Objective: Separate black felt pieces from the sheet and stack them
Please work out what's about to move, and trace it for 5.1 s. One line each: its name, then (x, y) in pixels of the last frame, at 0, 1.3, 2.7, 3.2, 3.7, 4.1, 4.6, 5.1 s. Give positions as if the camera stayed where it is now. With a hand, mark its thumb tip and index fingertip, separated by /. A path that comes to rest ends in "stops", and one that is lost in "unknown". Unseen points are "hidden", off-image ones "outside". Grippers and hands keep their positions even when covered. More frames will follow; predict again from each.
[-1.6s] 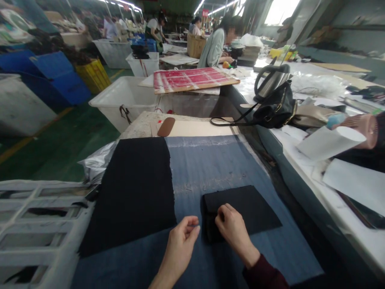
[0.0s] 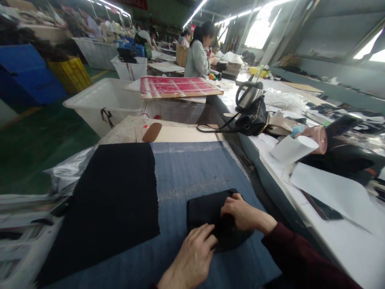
black felt piece: (229, 226) (103, 244) (107, 233) stops
black felt piece: hidden (195, 206) (195, 206) (195, 206) (213, 208) (216, 208) (224, 207) (193, 223)
right hand: (238, 225)/(224, 219) (140, 218)/(150, 226) (148, 210)/(150, 217) (147, 211)/(149, 215) (198, 217)/(196, 218) (203, 215)/(200, 216) (240, 202)/(238, 209) unknown

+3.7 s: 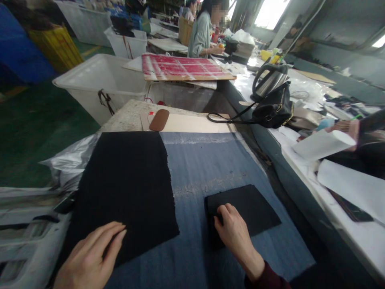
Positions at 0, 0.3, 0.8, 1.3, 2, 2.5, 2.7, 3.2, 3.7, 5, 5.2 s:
black felt piece: (244, 210) (248, 211) (254, 209) (226, 229) (154, 282) (121, 235) (111, 233) (115, 232) (118, 235) (120, 238) (120, 238)
black felt piece: hidden hidden hidden (234, 202) (234, 202) (234, 202) (234, 202) (234, 202) (234, 202) (245, 211) (244, 211)
left hand: (124, 238)/(125, 227) (200, 237)/(208, 227) (212, 225)/(222, 216) (234, 242)/(233, 223) (120, 270)/(125, 264) unknown
right hand: (221, 216)/(219, 217) (226, 214)/(223, 216) (270, 203)/(267, 209) unknown

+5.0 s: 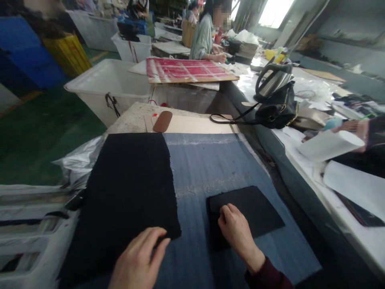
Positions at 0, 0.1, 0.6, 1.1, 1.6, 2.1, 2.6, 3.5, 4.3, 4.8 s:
black felt piece: (247, 212) (247, 213) (281, 226) (341, 251) (242, 248) (184, 258) (134, 233) (133, 228) (127, 237) (123, 234)
left hand: (165, 242)/(164, 236) (196, 238)/(203, 230) (216, 223)/(220, 220) (236, 234)/(230, 225) (230, 244)/(230, 239) (141, 262)/(147, 249) unknown

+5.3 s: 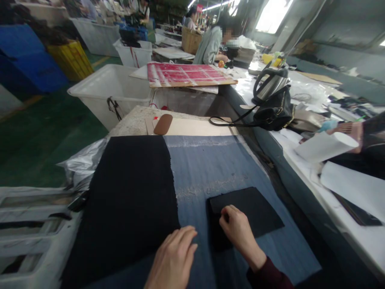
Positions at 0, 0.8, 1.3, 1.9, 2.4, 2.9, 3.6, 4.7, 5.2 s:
black felt piece: (247, 213) hidden hidden (273, 240) (205, 263) (143, 256) (140, 233) (131, 238) (124, 236)
left hand: (192, 243)/(199, 234) (216, 229)/(222, 219) (216, 227)/(220, 220) (268, 260)/(257, 237) outside (78, 253)/(71, 273) (80, 234)/(78, 249) (88, 231)/(82, 247) unknown

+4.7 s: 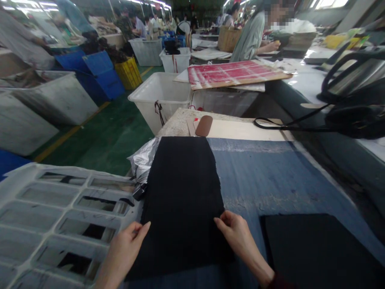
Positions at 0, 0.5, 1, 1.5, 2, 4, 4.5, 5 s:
black felt piece: (316, 248) (316, 248) (325, 252) (325, 247) outside (186, 249) (184, 235) (184, 235)
right hand: (217, 218)/(221, 227) (252, 231)/(253, 230) (296, 250)/(290, 252) (376, 258)/(364, 261) outside (224, 242)/(227, 253) (217, 233)/(227, 246) (216, 231)/(226, 244)

